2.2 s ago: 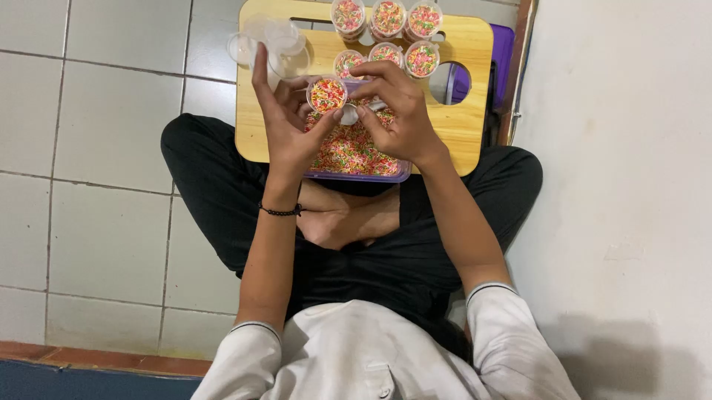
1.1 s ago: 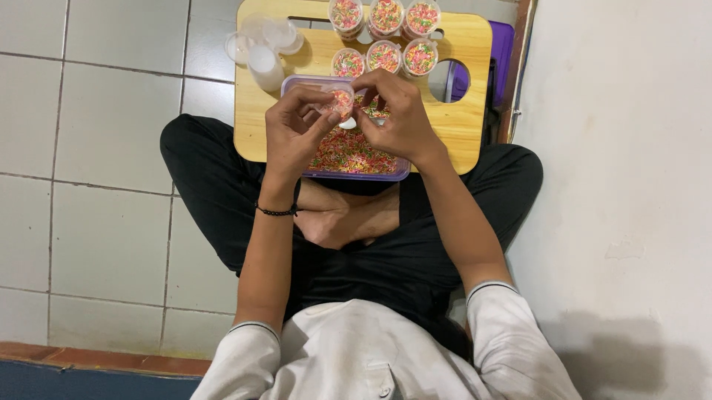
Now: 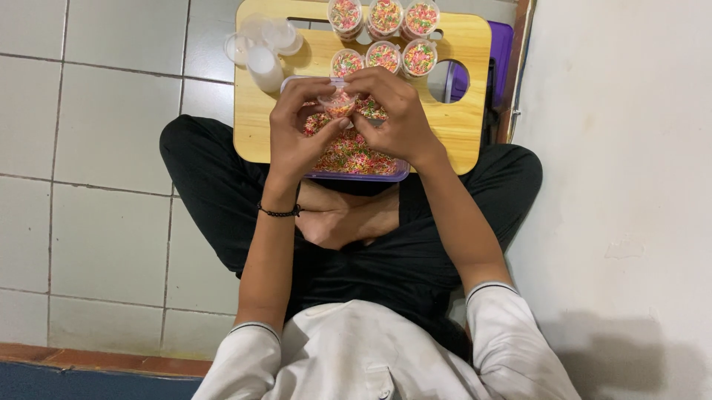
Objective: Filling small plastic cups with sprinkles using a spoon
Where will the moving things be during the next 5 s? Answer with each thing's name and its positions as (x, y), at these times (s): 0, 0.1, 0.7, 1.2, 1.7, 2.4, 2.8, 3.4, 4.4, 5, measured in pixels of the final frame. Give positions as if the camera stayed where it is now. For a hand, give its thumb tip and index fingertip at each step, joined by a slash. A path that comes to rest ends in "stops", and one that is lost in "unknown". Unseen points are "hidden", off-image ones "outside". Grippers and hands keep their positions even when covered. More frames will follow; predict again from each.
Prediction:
left hand: (348, 114)/(335, 91) (348, 113)/(337, 92) (345, 113)/(334, 97) (341, 111)/(331, 93) (339, 110)/(328, 95) (341, 114)/(329, 102) (341, 114)/(331, 101) (340, 110)/(329, 94) (335, 104)/(325, 89) (342, 110)/(334, 93)
right hand: (351, 112)/(345, 90) (349, 113)/(345, 91) (341, 122)/(349, 107) (341, 116)/(341, 98) (338, 121)/(344, 99) (342, 119)/(347, 105) (341, 121)/(347, 106) (339, 119)/(341, 99) stops

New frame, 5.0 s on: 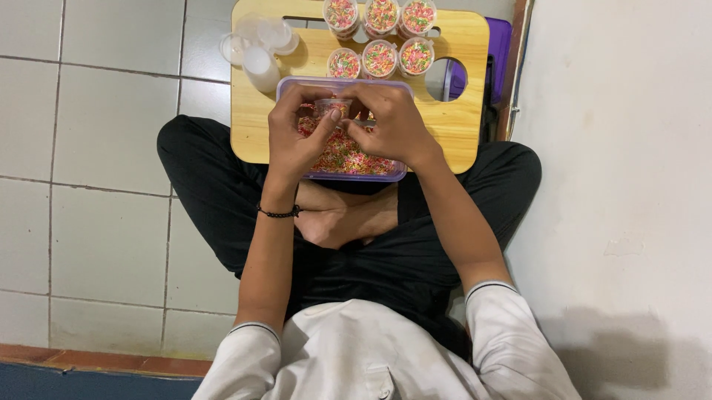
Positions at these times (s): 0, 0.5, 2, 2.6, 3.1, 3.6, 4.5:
small clear lidded cup of sprinkles: (332, 109) (332, 109) (331, 102) (332, 102) (334, 93) (352, 86) (346, 91)
left hand: (339, 109)/(330, 93) (340, 110)/(333, 93) (341, 111)/(328, 87) (345, 119)/(329, 92) (347, 115)/(321, 67) (348, 120)/(319, 65) (346, 115)/(330, 80)
right hand: (340, 119)/(335, 98) (340, 122)/(338, 102) (339, 112)/(334, 94) (342, 116)/(334, 98) (342, 111)/(344, 93) (340, 111)/(355, 81) (341, 113)/(350, 89)

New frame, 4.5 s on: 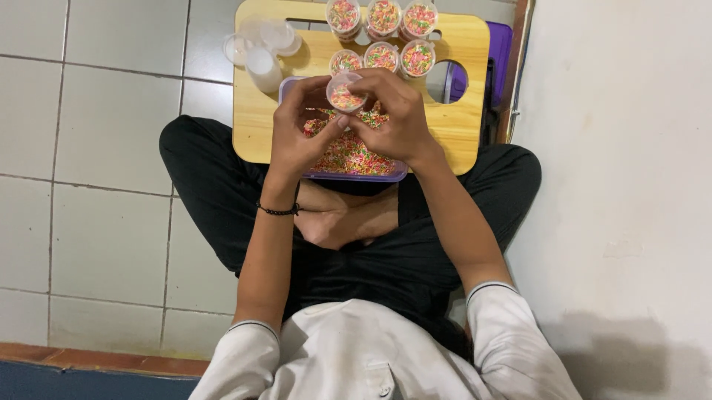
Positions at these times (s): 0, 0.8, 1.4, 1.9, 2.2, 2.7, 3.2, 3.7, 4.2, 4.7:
small clear lidded cup of sprinkles: (347, 92) (345, 94) (348, 88) (352, 92) (398, 81) (489, 48) (375, 48) (342, 61) stops
white plastic spoon: hidden hidden hidden (352, 129) (352, 129) (352, 129) (352, 129) (352, 129) (347, 128) (342, 108)
left hand: (347, 116)/(332, 81) (343, 111)/(329, 85) (344, 112)/(331, 87) (316, 108)/(325, 81) (317, 102)/(328, 85) (344, 109)/(341, 102) (323, 99)/(322, 87) (322, 98)/(322, 88) (315, 98)/(314, 90) (253, 68)/(245, 60)
right hand: (342, 114)/(352, 90) (340, 113)/(347, 92) (341, 107)/(354, 88) (342, 115)/(358, 97) (380, 97)/(409, 76) (473, 59)/(496, 53) (369, 63)/(384, 55) (370, 43)/(378, 37) (352, 141)/(358, 134) (367, 130)/(353, 106)

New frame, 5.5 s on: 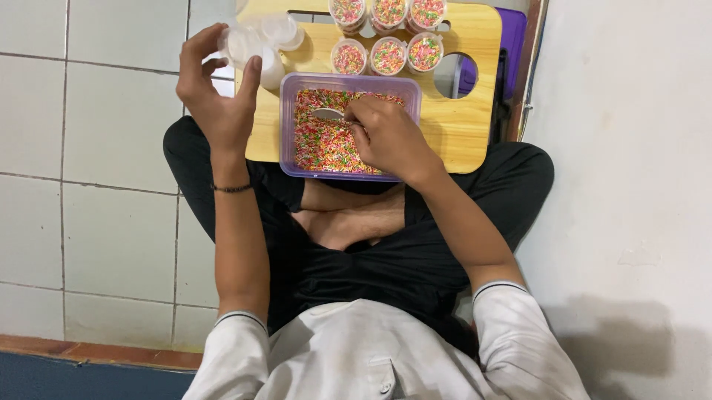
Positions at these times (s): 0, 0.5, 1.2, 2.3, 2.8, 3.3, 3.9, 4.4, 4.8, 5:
white plastic spoon: (337, 116) (370, 88) (364, 89) (383, 92) (389, 83) (364, 94) (380, 84) (359, 95) (384, 81) (386, 79)
small clear plastic cup with hinged lid: (245, 46) (310, 94) (325, 100) (324, 102) (324, 101) (312, 95) (322, 98) (308, 98) (316, 100) (317, 101)
left hand: (256, 57)/(224, 30) (322, 104)/(308, 76) (340, 116)/(323, 88) (345, 113)/(327, 87) (342, 112)/(322, 87) (326, 103)/(298, 58) (333, 110)/(314, 68) (320, 106)/(301, 64) (329, 108)/(311, 68) (331, 110)/(316, 70)
right hand: (359, 125)/(349, 119) (376, 80)/(382, 78) (385, 68)/(388, 66) (410, 81)/(417, 78) (412, 76)/(415, 73) (373, 76)/(377, 73) (401, 87)/(405, 84) (362, 81)/(359, 74) (406, 78)/(411, 68) (415, 82)/(414, 75)

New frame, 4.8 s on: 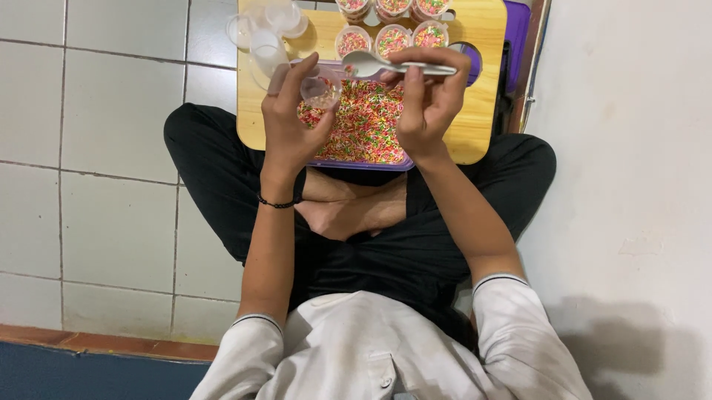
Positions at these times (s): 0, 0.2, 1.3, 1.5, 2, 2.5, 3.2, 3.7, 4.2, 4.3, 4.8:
white plastic spoon: (393, 68) (394, 65) (390, 61) (358, 89) (389, 61) (374, 69) (383, 63) (390, 59) (364, 84) (369, 79) (383, 70)
left hand: (333, 98)/(316, 56) (336, 100)/(322, 58) (339, 106)/(321, 53) (336, 99)/(310, 50) (339, 105)/(319, 58) (339, 104)/(320, 57) (337, 104)/(317, 56) (340, 106)/(320, 58) (339, 103)/(319, 59) (339, 102)/(319, 57) (344, 109)/(325, 62)
right hand: (414, 66)/(418, 56) (422, 70)/(421, 63) (412, 68)/(409, 59) (354, 86)/(349, 84) (412, 51)/(411, 40) (391, 66)/(380, 62) (409, 50)/(403, 42) (415, 63)/(404, 55) (359, 75)/(349, 77) (381, 61)/(371, 58) (415, 75)/(410, 66)

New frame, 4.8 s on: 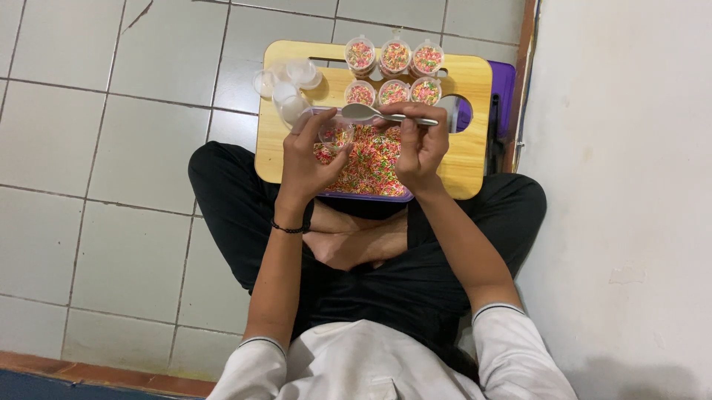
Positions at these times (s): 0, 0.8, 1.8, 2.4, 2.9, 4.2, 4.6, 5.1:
white plastic spoon: (384, 116) (377, 120) (356, 129) (396, 116) (377, 117) (390, 111) (383, 119) (376, 128)
right hand: (411, 120)/(406, 113) (388, 108)/(384, 100) (356, 140)/(349, 135) (426, 110)/(418, 99) (394, 110)/(383, 107) (410, 110)/(400, 106) (364, 145)/(351, 133) (387, 109)/(378, 103)

